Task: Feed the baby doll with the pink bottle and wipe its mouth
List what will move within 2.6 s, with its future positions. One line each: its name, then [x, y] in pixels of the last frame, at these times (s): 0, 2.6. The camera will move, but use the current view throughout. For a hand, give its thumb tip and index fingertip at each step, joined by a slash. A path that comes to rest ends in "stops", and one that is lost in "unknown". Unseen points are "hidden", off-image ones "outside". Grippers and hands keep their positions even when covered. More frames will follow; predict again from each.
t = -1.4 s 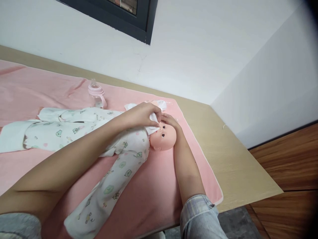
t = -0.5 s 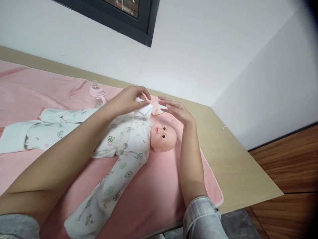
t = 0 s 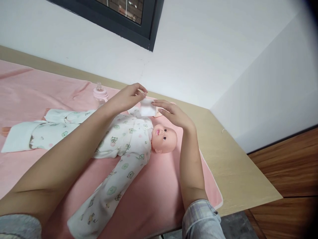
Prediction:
white wipe: [148, 108] [157, 107]
right hand: [158, 110]/[149, 106] [173, 125]/[178, 116]

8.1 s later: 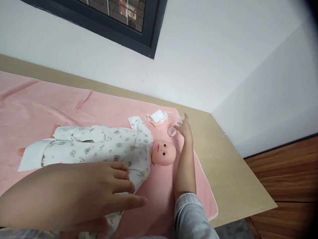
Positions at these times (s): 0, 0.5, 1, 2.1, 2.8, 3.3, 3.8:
pink baby bottle: [174, 127] [175, 127] [172, 120] [131, 112] [107, 113] [103, 115] hidden
clear bottle cap: [180, 121] [181, 121] [182, 115] [177, 113] [171, 129] stops
right hand: [174, 126]/[186, 113] [175, 125]/[187, 114] [172, 119]/[185, 105] [161, 118]/[177, 99] [167, 132]/[172, 123] unknown

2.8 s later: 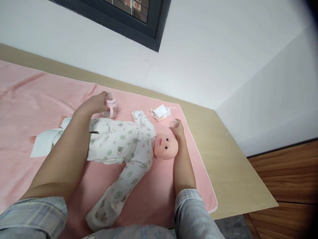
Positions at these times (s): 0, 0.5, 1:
left hand: [114, 108]/[109, 100] [114, 109]/[106, 103] [148, 106]/[143, 97]

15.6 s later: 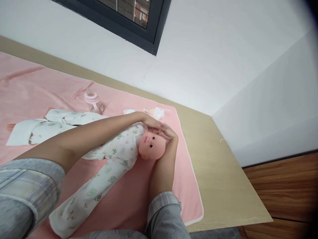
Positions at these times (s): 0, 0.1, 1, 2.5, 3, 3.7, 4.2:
white wipe: [158, 113] [158, 113] [158, 113] [146, 122] [143, 119] [135, 135] [139, 139]
right hand: [157, 127]/[154, 122] [156, 127]/[153, 123] [155, 125]/[154, 121] [161, 118]/[159, 107] [149, 120]/[148, 111] [159, 125]/[157, 119] [157, 125]/[156, 123]

